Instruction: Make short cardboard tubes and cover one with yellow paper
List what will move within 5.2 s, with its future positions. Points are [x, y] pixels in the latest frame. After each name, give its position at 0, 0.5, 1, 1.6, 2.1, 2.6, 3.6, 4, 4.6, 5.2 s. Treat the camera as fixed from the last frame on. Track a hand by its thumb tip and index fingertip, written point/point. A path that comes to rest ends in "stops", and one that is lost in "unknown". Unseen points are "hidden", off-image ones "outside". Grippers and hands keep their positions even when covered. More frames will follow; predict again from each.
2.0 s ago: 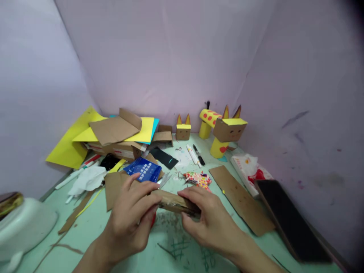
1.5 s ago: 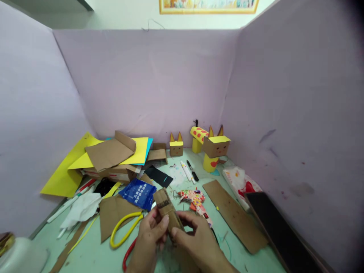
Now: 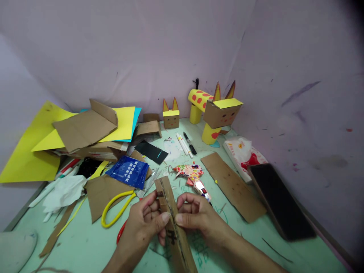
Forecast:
brown cardboard tube with black print: [174, 227] [174, 226] [174, 226] [176, 233] [177, 233] [172, 237] [177, 241] [178, 239] [162, 226] [172, 252]
left hand: [174, 211]/[170, 195] [174, 211]/[170, 196] [174, 211]/[169, 198] [172, 209]/[169, 200] [172, 209]/[170, 200] [169, 216]/[171, 201] [183, 230]/[181, 201] [182, 226]/[173, 189] [168, 227]/[172, 190] [155, 265]/[164, 242]
right hand: [176, 220]/[180, 209] [173, 220]/[179, 209] [173, 219]/[179, 209] [173, 216]/[179, 208] [172, 217]/[179, 209] [175, 206]/[180, 214] [182, 199]/[175, 189] [179, 198]/[177, 191] [188, 205]/[183, 194] [201, 248]/[185, 251]

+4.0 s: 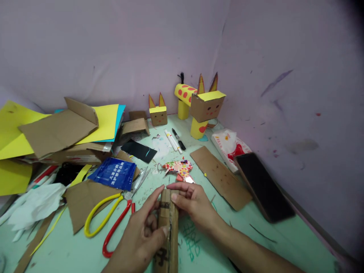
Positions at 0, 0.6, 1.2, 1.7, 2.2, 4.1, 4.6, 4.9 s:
brown cardboard tube with black print: [167, 239] [148, 228] [161, 254] [154, 257] [159, 252] [148, 256] [155, 258] [147, 268]
left hand: [170, 225]/[162, 188] [156, 228]/[160, 189] [143, 270]/[152, 244] outside/[136, 264] unknown
right hand: [166, 196]/[165, 189] [174, 202]/[170, 191] [191, 245]/[174, 250] [188, 254]/[177, 250] [187, 252]/[176, 249] [189, 252]/[175, 247] [195, 245]/[183, 246] [190, 251]/[176, 252]

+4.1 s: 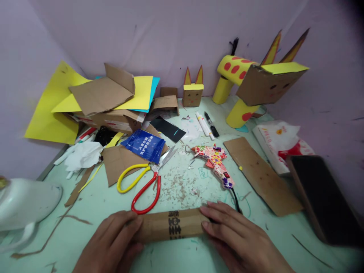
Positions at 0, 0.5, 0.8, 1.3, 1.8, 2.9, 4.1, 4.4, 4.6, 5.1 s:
brown cardboard tube with black print: [172, 224] [181, 229] [173, 235] [171, 236] [173, 237] [191, 170] [207, 183] [207, 183] [210, 180] [183, 186]
left hand: [138, 242]/[141, 223] [147, 246]/[151, 228] [142, 254]/[142, 230] [138, 255]/[141, 230] [136, 253]/[141, 229] [173, 191]/[175, 191] unknown
right hand: [215, 235]/[201, 226] [224, 232]/[212, 229] [219, 236]/[204, 231] [216, 239]/[201, 236] [216, 240]/[202, 236] [239, 188]/[208, 144] [209, 177]/[194, 168] [209, 175]/[194, 169] [211, 171]/[197, 169] [185, 198]/[182, 169]

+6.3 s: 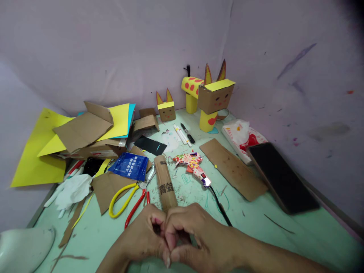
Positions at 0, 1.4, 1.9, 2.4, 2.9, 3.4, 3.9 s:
left hand: [182, 263]/[164, 252] [173, 238]/[151, 238] [174, 234]/[154, 234] [173, 234]/[153, 228] [173, 219]/[152, 222] [158, 212]/[141, 214] [153, 214]/[143, 211]
right hand: [168, 259]/[176, 263] [163, 253]/[162, 258] [174, 233]/[175, 246] [169, 228]/[164, 231] [173, 224]/[171, 228] [182, 231]/[182, 233] [173, 211]/[167, 203]

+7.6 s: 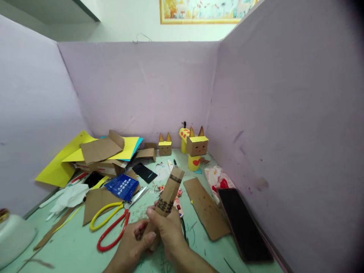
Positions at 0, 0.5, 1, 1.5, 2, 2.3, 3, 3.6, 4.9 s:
brown cardboard tube with black print: [164, 207] [160, 212] [157, 217] [139, 226] [139, 227] [133, 218] [117, 207] [129, 212] [145, 203]
right hand: [147, 209]/[157, 204] [157, 196]/[164, 196] [149, 209]/[154, 206] [130, 254]/[131, 244] [143, 229]/[140, 224] unknown

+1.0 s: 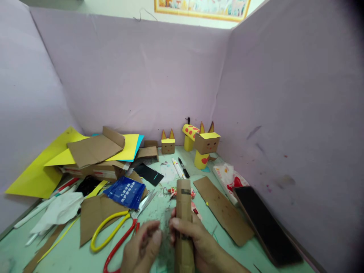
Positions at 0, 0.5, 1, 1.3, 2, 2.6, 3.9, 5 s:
brown cardboard tube with black print: [184, 231] [161, 246] [159, 247] [153, 236] [127, 223] [143, 227] [160, 214] [167, 238]
left hand: [161, 229]/[161, 225] [163, 201]/[151, 193] [163, 206]/[155, 209] [154, 202]/[148, 201] [126, 189]/[125, 192] [150, 200]/[144, 199] [147, 199]/[147, 195] [146, 238]/[141, 219]
right hand: [172, 222]/[173, 216] outside/[151, 270] [162, 246]/[155, 239] unknown

